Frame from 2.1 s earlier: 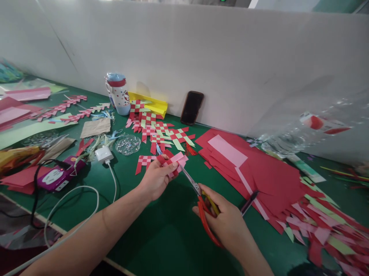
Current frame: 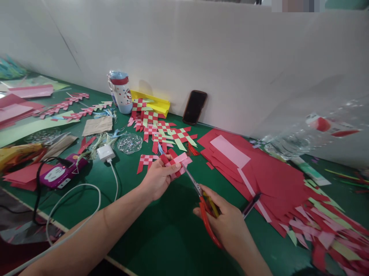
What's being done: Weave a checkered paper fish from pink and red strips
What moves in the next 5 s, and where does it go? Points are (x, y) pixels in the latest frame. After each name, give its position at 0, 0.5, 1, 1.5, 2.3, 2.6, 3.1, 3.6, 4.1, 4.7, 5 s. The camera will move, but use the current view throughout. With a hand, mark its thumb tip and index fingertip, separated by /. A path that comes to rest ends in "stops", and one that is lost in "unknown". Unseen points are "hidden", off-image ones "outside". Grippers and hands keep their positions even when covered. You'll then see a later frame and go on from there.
pink and red woven paper fish: (175, 165) (176, 165) (174, 166) (181, 177) (199, 179) (196, 182) (198, 195) (192, 190) (191, 188) (191, 198) (192, 202)
red and yellow handled scissors: (204, 197) (204, 196) (210, 195) (220, 189) (222, 193) stops
left hand: (182, 163)/(173, 159) (183, 165)/(174, 160) (179, 163)/(171, 159) (188, 183)/(186, 168) (204, 197)/(200, 177) (199, 194)/(198, 180) (200, 199)/(201, 192) (200, 189)/(195, 190) (201, 200)/(196, 187) (199, 211)/(199, 191) (202, 198)/(197, 195)
right hand: (194, 206)/(198, 185) (196, 205)/(198, 185) (204, 204)/(208, 184) (221, 199)/(224, 186) (210, 192)/(208, 197) (217, 190)/(207, 188) (214, 190)/(210, 196) (203, 197)/(197, 202) (201, 198)/(196, 203) (201, 198)/(200, 204) (200, 200)/(200, 208)

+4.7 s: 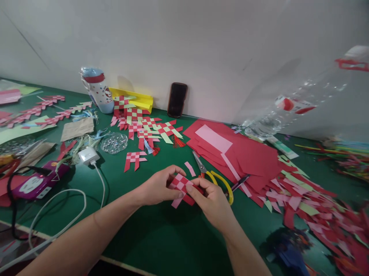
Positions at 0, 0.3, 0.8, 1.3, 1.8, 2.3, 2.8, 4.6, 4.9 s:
pink and red woven paper fish: (181, 187) (182, 190) (169, 168) (170, 164) (166, 165) (254, 205) (254, 205) outside (194, 223)
left hand: (184, 196)/(184, 178) (186, 184)/(183, 182) (168, 157)/(167, 162) (165, 156)/(165, 157) (167, 162)/(164, 158) (167, 165)/(166, 159) (170, 165)/(168, 160) outside (208, 235)/(200, 227)
right hand: (186, 184)/(186, 190) (185, 186)/(186, 193) (208, 176)/(202, 170) (191, 168)/(187, 166) (212, 169)/(208, 169) (307, 198)/(311, 193) (312, 174)/(299, 171) (360, 205)/(350, 207) (328, 205)/(337, 220)

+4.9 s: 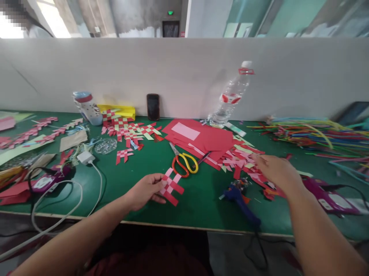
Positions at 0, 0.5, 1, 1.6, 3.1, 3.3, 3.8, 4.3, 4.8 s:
pink and red woven paper fish: (171, 186) (160, 161) (158, 165) (156, 166) (157, 160) (159, 161) (153, 156) (155, 157) (160, 165)
left hand: (171, 180)/(172, 183) (161, 164)/(161, 156) (156, 161)/(156, 151) (154, 158)/(154, 152) (152, 152)/(152, 158) (153, 154)/(154, 160) (149, 150)/(149, 156) (150, 150)/(151, 156) (156, 157)/(155, 163)
right hand: (252, 156)/(258, 164) (173, 154)/(175, 154) (160, 160)/(163, 167) (202, 140)/(199, 150) (159, 162)/(160, 166) (150, 169)/(154, 176) (161, 159)/(162, 168) (159, 161)/(162, 170) (168, 152)/(167, 157)

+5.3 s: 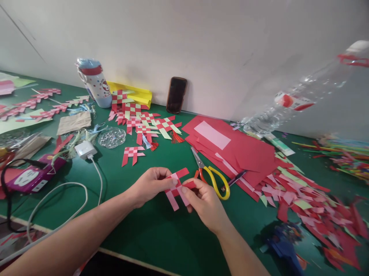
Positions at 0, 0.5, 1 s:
pink and red woven paper fish: (178, 188) (162, 177) (165, 184)
left hand: (180, 179)/(172, 186) (173, 173)/(170, 170) (172, 182)/(174, 179)
right hand: (181, 185)/(181, 190) (201, 184)/(197, 183) outside

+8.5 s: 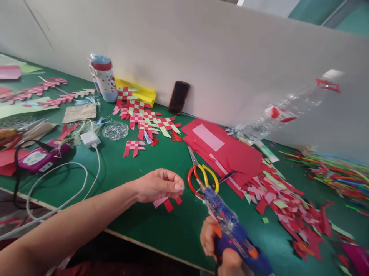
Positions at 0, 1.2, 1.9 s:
left hand: (183, 188)/(181, 190) (179, 178)/(178, 180) (180, 177)/(177, 179)

